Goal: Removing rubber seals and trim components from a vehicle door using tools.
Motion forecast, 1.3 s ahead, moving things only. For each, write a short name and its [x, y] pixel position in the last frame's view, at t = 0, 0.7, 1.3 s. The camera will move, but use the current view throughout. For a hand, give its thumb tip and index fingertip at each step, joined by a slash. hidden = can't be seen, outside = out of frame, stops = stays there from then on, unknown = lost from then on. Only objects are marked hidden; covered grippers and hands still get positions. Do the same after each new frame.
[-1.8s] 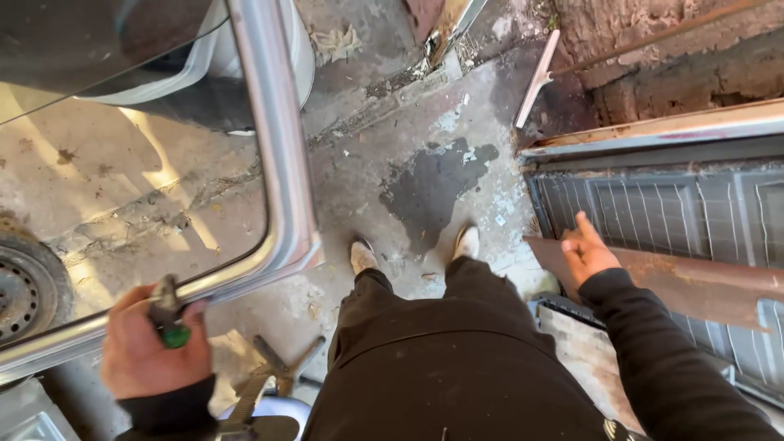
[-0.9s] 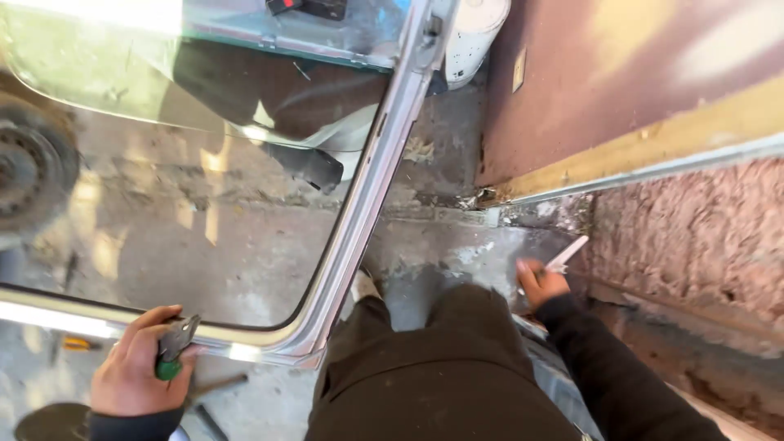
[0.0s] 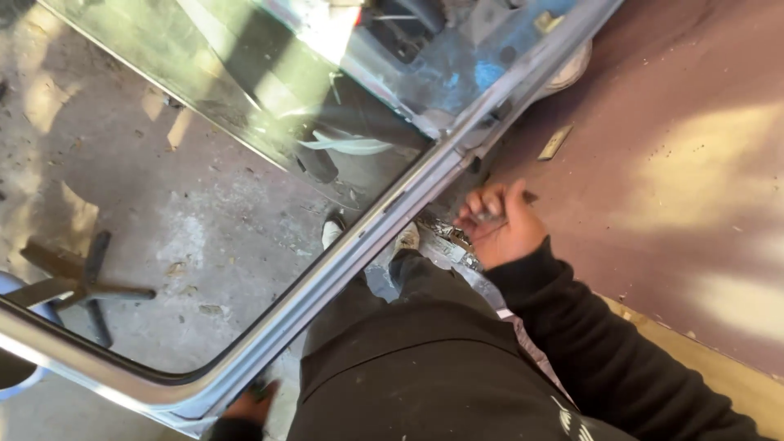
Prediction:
green-handled pliers: [260, 388] [370, 284] hidden
small metal blade: [483, 217] [445, 228] [441, 235]
left hand: [279, 380]/[260, 376] [387, 305]/[380, 265] [352, 355]/[345, 330]
right hand: [521, 177]/[499, 212] [411, 243]/[433, 244] [443, 230]/[440, 233]

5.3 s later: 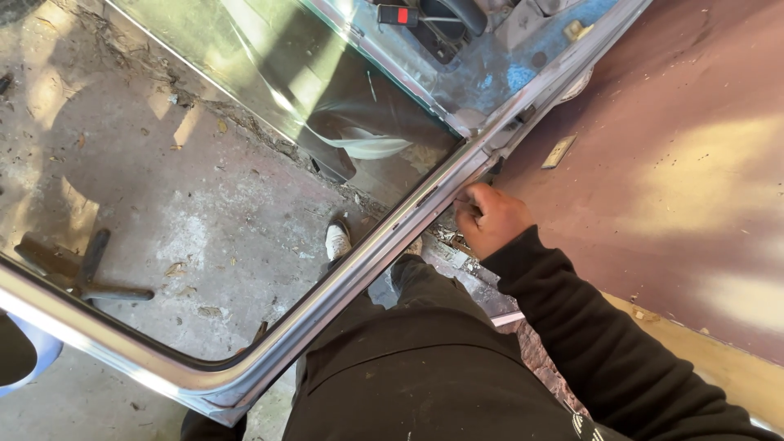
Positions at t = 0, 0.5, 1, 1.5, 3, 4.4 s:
green-handled pliers: hidden hidden [249, 332] [334, 342] [315, 391] [320, 390]
small metal blade: [472, 208] [453, 273] [439, 218] [446, 286] [407, 252] [411, 263]
right hand: [456, 212]/[464, 202] [435, 285]/[436, 278] [433, 230]/[443, 232] [440, 317]/[450, 311] [410, 251]/[413, 255] [410, 261]/[409, 265]

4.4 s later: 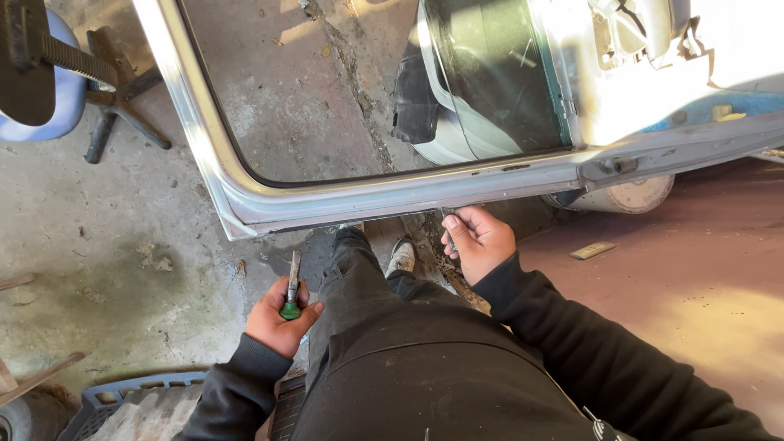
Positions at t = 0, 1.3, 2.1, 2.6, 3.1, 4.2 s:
small metal blade: [450, 225] [438, 232] [454, 211] [440, 217] [440, 207] [436, 223]
right hand: [451, 223]/[446, 227] [439, 229]/[431, 229] [458, 221]/[453, 226] [439, 226]/[438, 238] [441, 209]/[435, 237] [441, 221]/[431, 239]

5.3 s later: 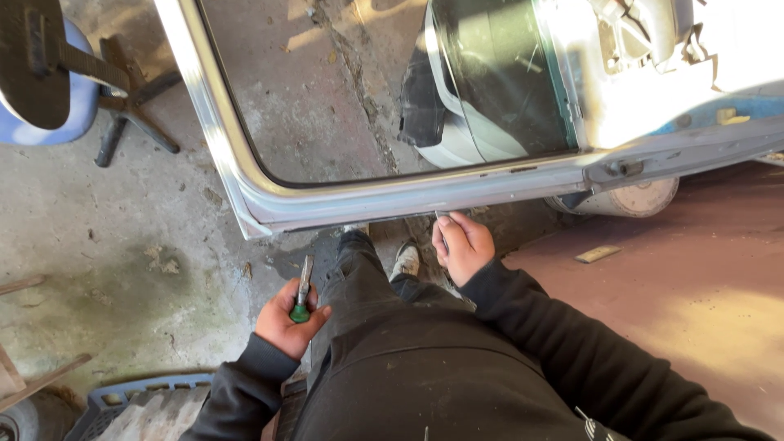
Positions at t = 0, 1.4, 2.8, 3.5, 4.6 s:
green-handled pliers: [303, 293] [287, 296] [286, 293] [346, 255] [219, 318]
small metal blade: [441, 225] [443, 227] [435, 212] [385, 258] [398, 252]
left hand: [324, 314]/[313, 307] [310, 317]/[296, 311] [309, 315]/[297, 308] [384, 285]/[380, 246] [275, 332]/[264, 292]
right hand: [445, 223]/[441, 240] [446, 216]/[439, 236] [439, 211]/[439, 245] [386, 259]/[413, 293] [375, 263]/[380, 248]

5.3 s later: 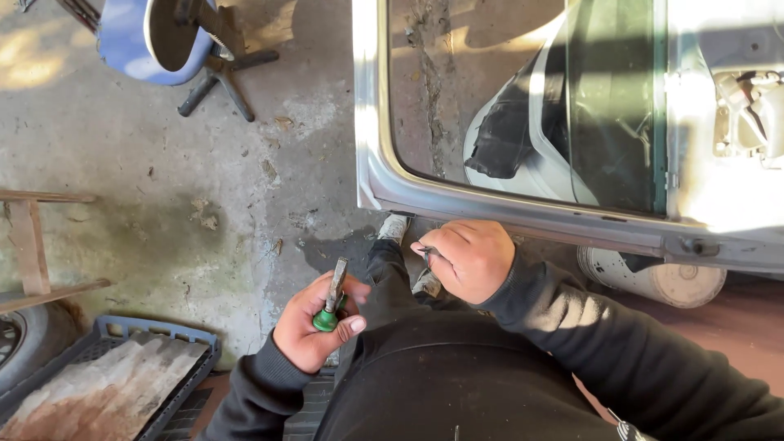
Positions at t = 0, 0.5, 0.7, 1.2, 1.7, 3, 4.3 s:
green-handled pliers: [332, 298] [334, 282] [338, 285] [335, 285] [319, 250] [322, 274] [316, 273]
small metal blade: [431, 252] [405, 316] [435, 281] [524, 256] hidden [433, 218] [395, 216]
left hand: [360, 325]/[364, 298] [366, 312]/[365, 290] [367, 314]/[366, 292] [353, 310]/[347, 297] [359, 262]/[343, 259] [347, 300]/[336, 292] [341, 298]/[329, 290]
right hand: [429, 249]/[423, 244] [376, 330]/[402, 314] [445, 291]/[426, 255] [518, 263]/[514, 257] [376, 250]/[387, 232] [445, 229]/[454, 226] [405, 217]/[419, 224]

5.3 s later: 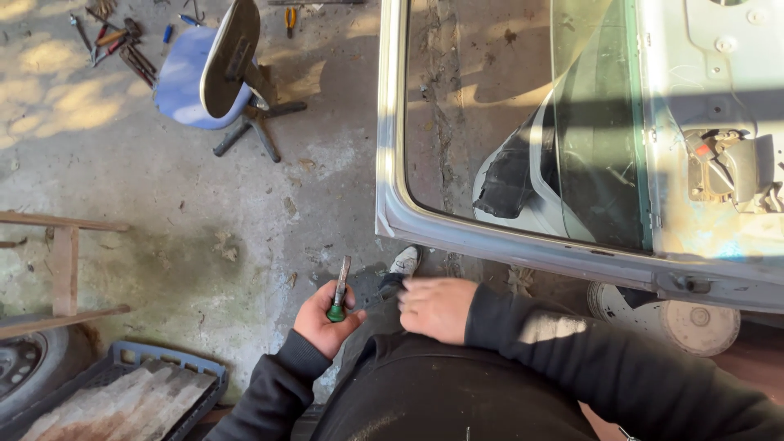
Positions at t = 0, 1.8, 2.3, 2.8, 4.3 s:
green-handled pliers: [339, 293] [183, 340] [203, 325] [162, 197] outside
left hand: [358, 319]/[349, 309] [191, 361]/[189, 356] [222, 344]/[213, 342] [172, 197]/[174, 200] [12, 135]/[5, 129]

